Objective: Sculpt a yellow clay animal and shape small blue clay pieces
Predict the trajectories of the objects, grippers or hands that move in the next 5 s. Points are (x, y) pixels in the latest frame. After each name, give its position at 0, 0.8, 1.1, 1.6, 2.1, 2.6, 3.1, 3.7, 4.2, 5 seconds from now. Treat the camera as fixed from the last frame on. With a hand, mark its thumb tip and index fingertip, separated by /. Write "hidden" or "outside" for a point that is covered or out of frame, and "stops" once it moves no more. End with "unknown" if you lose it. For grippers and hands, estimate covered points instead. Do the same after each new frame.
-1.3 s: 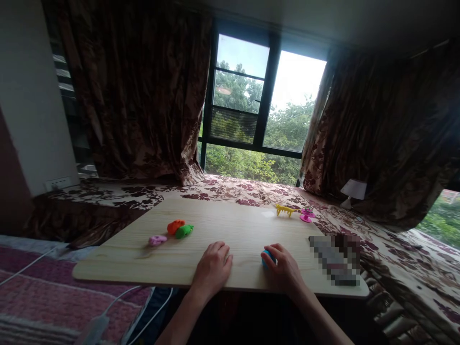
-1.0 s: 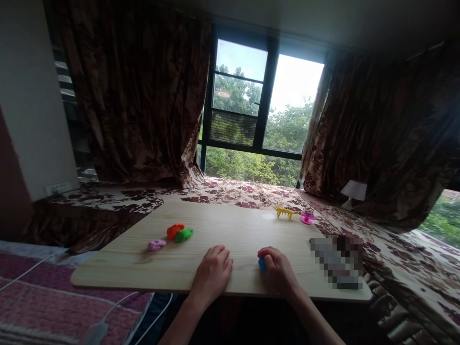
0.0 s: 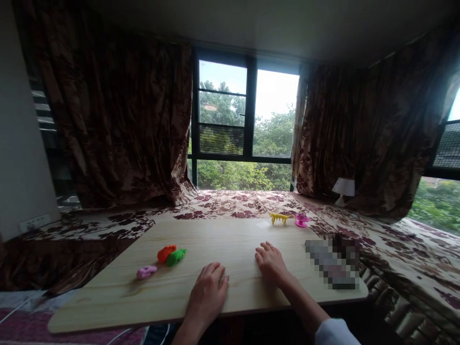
blue clay ball: hidden hidden hidden hidden hidden hidden (263, 289) (264, 282) (262, 277) (261, 269)
right hand: (258, 254)/(255, 251) (264, 277)/(257, 263) (241, 270)/(239, 262) (263, 289)/(256, 269) (254, 258)/(253, 252) (242, 268)/(240, 256) (268, 296)/(257, 275) (266, 283)/(259, 265) (248, 259)/(249, 250) (260, 258)/(258, 254)

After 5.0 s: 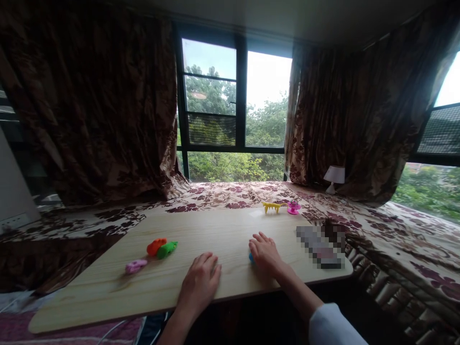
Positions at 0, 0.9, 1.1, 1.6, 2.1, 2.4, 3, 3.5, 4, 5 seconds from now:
blue clay ball: (252, 257) hidden hidden (255, 268) (253, 269) (252, 270) (250, 272) hidden hidden (261, 258)
right hand: (251, 246)/(249, 243) (250, 275)/(242, 260) (230, 267)/(224, 261) (258, 268)/(252, 253) (247, 247)/(248, 240) (243, 279)/(235, 263) (252, 275)/(242, 260) (248, 246)/(248, 241) (236, 246)/(236, 241) (258, 253)/(259, 246)

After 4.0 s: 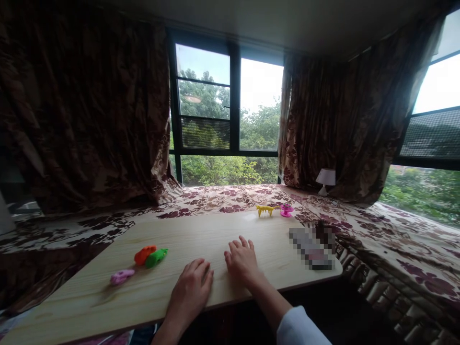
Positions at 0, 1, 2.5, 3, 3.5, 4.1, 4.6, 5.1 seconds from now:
right hand: (227, 251)/(228, 245) (250, 257)/(251, 250) (241, 269)/(228, 267) (244, 262)/(239, 255) (216, 264)/(216, 260) (247, 291)/(233, 279) (231, 249)/(233, 241) (239, 286)/(231, 265)

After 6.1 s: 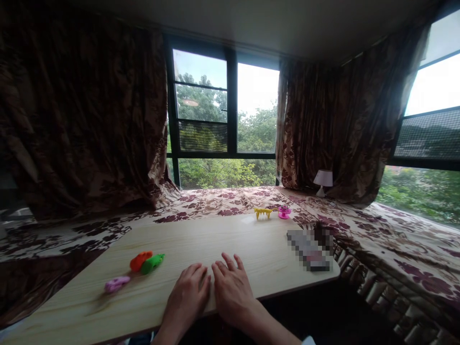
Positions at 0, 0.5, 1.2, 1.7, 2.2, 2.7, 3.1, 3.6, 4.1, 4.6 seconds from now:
blue clay ball: hidden (250, 276) (245, 262) (245, 266) (244, 270) hidden hidden hidden (243, 261) hidden
right hand: (214, 282)/(211, 266) (254, 272)/(247, 257) (238, 258)/(238, 248) (214, 273)/(214, 260) (246, 258)/(243, 250) (215, 267)/(216, 258) (237, 257)/(234, 251) (220, 279)/(215, 268) (238, 254)/(238, 248) (214, 277)/(210, 262)

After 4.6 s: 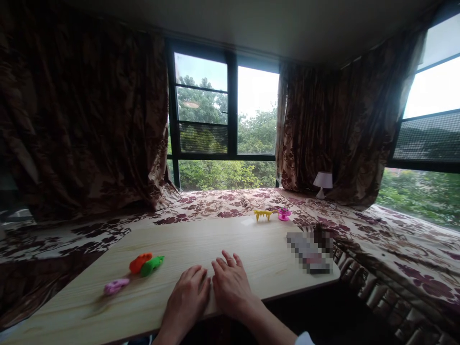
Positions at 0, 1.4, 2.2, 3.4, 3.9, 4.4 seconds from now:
right hand: (214, 279)/(211, 264) (236, 263)/(232, 255) (225, 260)/(224, 252) (242, 276)/(235, 261) (211, 275)/(211, 267) (240, 274)/(232, 260)

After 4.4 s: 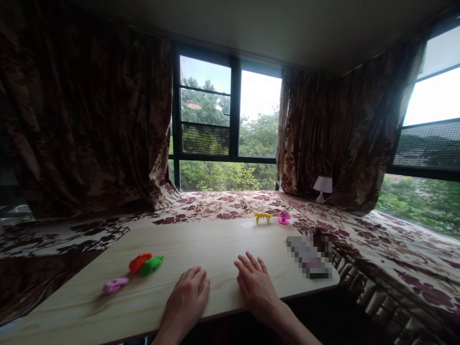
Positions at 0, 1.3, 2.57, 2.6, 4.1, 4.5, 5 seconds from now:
blue clay ball: hidden hidden (247, 265) (249, 267) (226, 274) (191, 280) (191, 276)
left hand: (208, 279)/(209, 273) (208, 279)/(209, 273) (207, 279)/(208, 273) (207, 279)/(208, 273) (231, 270)/(233, 262) (192, 281)/(200, 279) (192, 261)/(194, 253)
right hand: (241, 277)/(233, 263) (214, 268)/(215, 265) (245, 258)/(245, 250) (248, 260)/(247, 252) (242, 284)/(242, 254) (258, 263)/(252, 255) (260, 264)/(252, 259)

